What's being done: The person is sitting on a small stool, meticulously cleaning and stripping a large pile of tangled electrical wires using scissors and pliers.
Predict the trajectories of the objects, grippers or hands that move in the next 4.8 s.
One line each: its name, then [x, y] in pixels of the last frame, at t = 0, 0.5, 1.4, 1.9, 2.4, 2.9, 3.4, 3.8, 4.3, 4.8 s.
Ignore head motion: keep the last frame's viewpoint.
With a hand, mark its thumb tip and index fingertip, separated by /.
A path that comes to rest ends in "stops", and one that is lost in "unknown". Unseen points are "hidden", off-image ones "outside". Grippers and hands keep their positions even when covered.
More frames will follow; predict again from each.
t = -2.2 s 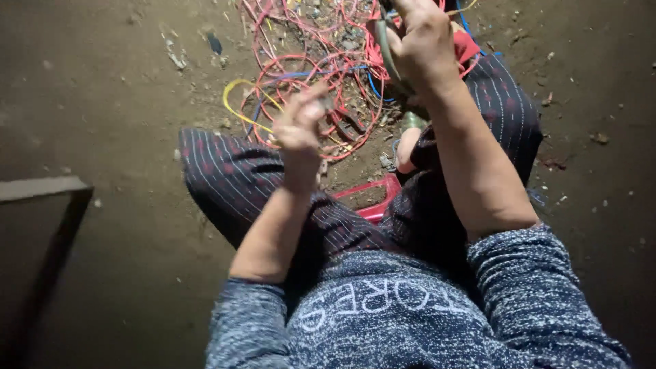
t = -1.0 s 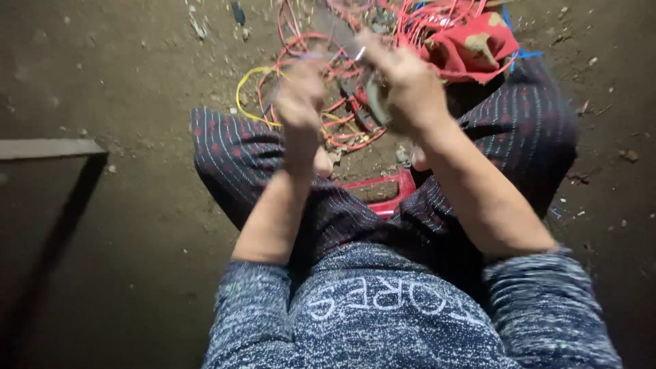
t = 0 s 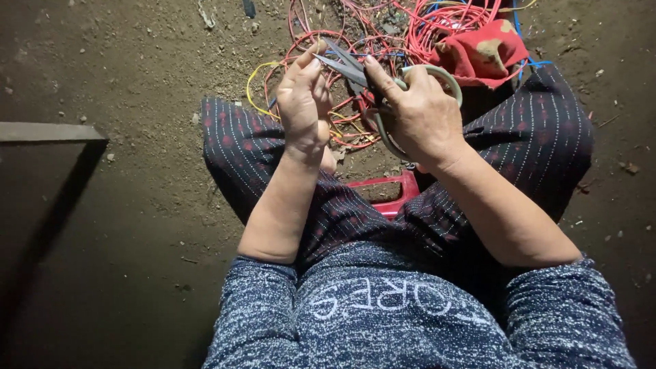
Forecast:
scissors with grey-green handles: [377, 84] [371, 81] [374, 83] [409, 40] [416, 56] [426, 47] [406, 64] [396, 81] [391, 69] [380, 86]
yellow wire: [249, 94] [253, 92] [251, 90] [262, 86] [261, 93] [269, 90] [272, 93] [271, 95] [256, 94] [253, 96]
left hand: [316, 65]/[320, 43] [317, 68]/[315, 52] [320, 75]/[322, 53] [361, 109]/[378, 110] [368, 91]/[378, 75] [369, 91]/[382, 82] [374, 86]/[376, 89] [366, 79]/[368, 81] [332, 69]/[335, 59] [317, 68]/[321, 55]
right hand: [362, 113]/[369, 61] [358, 103]/[363, 55] [362, 106]/[365, 56] [404, 41]/[414, 10] [396, 57]/[406, 16] [412, 65]/[398, 30] [387, 72]/[395, 44] [382, 74]/[389, 52] [382, 80]/[393, 43] [374, 108]/[374, 65]

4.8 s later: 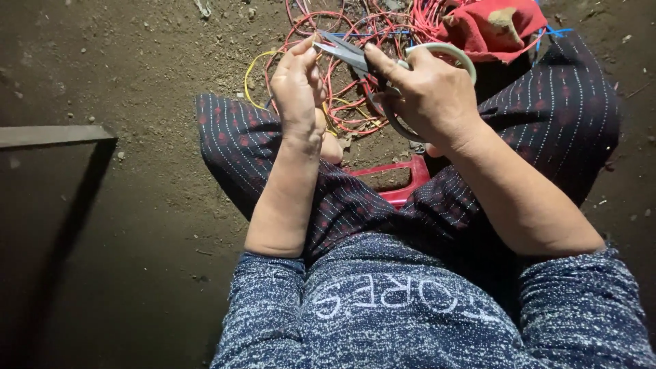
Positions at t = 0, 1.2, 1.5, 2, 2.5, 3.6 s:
scissors with grey-green handles: [379, 70] [396, 38] [378, 65] [372, 67] [397, 29] [376, 71]
left hand: [311, 54]/[315, 40] [317, 57]/[326, 36] [306, 53]/[314, 34] [305, 61]/[312, 40] [332, 77]/[347, 51] [309, 53]/[315, 35]
right hand: [373, 94]/[371, 47] [382, 48]/outside [379, 80]/[367, 36] [377, 81]/[360, 45] [403, 35]/outside [373, 93]/[367, 46]

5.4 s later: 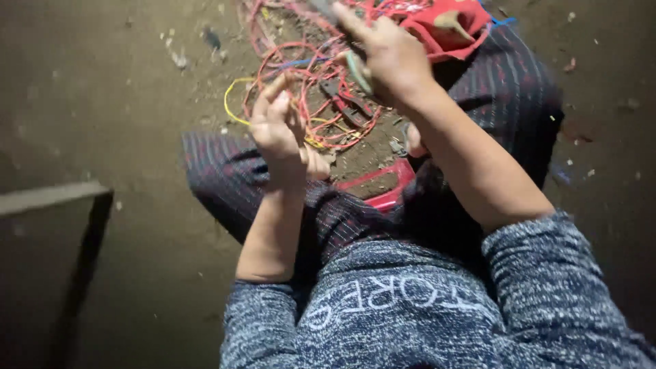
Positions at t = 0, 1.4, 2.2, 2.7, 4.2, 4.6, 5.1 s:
scissors with grey-green handles: [353, 46] [348, 57] [345, 77] [328, 96] [357, 76] [344, 73] [346, 82]
yellow wire: [228, 107] [213, 121] [217, 131] [217, 133] [225, 115] [215, 128] [215, 127]
left hand: [291, 106]/[297, 80] [277, 105]/[277, 75] [320, 103]/[326, 101] [322, 97]/[321, 96] [335, 108]/[337, 106] [284, 77]/[287, 75] [281, 78]/[282, 78]
right hand: [343, 56]/[338, 9] [338, 65]/[330, 15] [321, 83]/[312, 42] [336, 96]/[312, 67] [340, 70]/[343, 38] [350, 104]/[337, 48] [353, 95]/[336, 58]

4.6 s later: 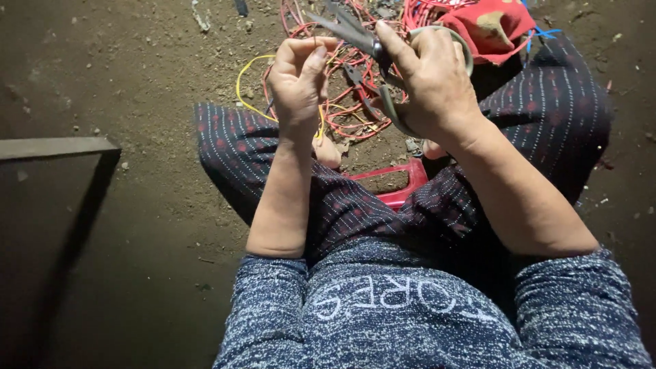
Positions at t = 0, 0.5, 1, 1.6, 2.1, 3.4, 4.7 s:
scissors with grey-green handles: [383, 55] [383, 66] [385, 66] [370, 68] [437, 20] [374, 71] [388, 50]
left hand: [320, 49]/[323, 48] [315, 50]/[316, 50] [314, 49]/[319, 37] [305, 52]/[308, 48] [338, 79]/[350, 75] [312, 59]/[319, 59] [353, 77]/[357, 74]
right hand: [382, 90]/[383, 26] [387, 81]/[378, 38] [387, 76]/[377, 38] [377, 69]/[364, 34] [467, 9]/[461, 28] [377, 86]/[367, 41] [367, 54]/[367, 9]

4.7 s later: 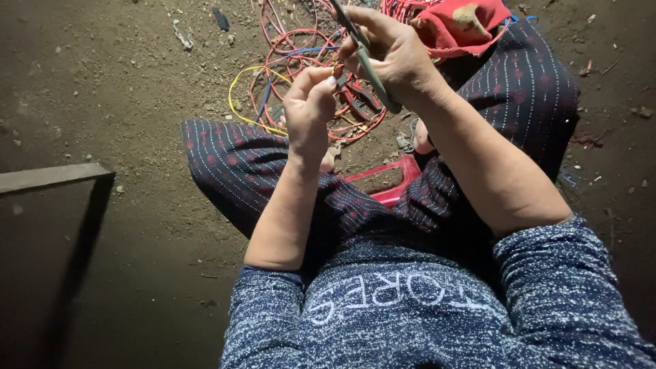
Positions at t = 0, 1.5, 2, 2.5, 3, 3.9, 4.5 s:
scissors with grey-green handles: [363, 51] [354, 49] [365, 60] [365, 61] [367, 57] [389, 50] [367, 71]
yellow wire: [231, 103] [222, 108] [214, 112] [215, 110] [218, 110] [232, 101] [231, 104]
left hand: [331, 81]/[335, 78] [329, 76]/[334, 66] [300, 62]/[297, 50] [309, 69]/[309, 64] [309, 68]/[307, 56] [352, 78]/[348, 87] [352, 78]/[350, 79]
right hand: [343, 57]/[338, 14] [350, 48]/[347, 16] [366, 99]/[353, 34] [365, 63]/[356, 33] [355, 75]/[362, 31] [367, 54]/[365, 21] [345, 75]/[344, 42]

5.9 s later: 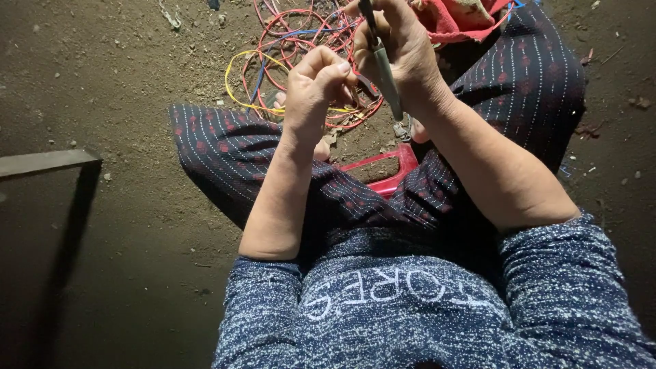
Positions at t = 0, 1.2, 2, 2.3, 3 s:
scissors with grey-green handles: [378, 49] [441, 199] [453, 221] [479, 194] [454, 149]
yellow wire: [228, 88] [265, 137] [325, 185] [323, 183] [326, 135]
left hand: [347, 65]/[343, 70] [338, 116]/[335, 123] [281, 141]/[300, 139] [274, 98]/[294, 99] [417, 181]/[413, 176]
right hand: [350, 47]/[351, 14] [428, 200]/[432, 177] [435, 227]/[441, 199] [461, 212]/[466, 185] [440, 160]/[432, 134]

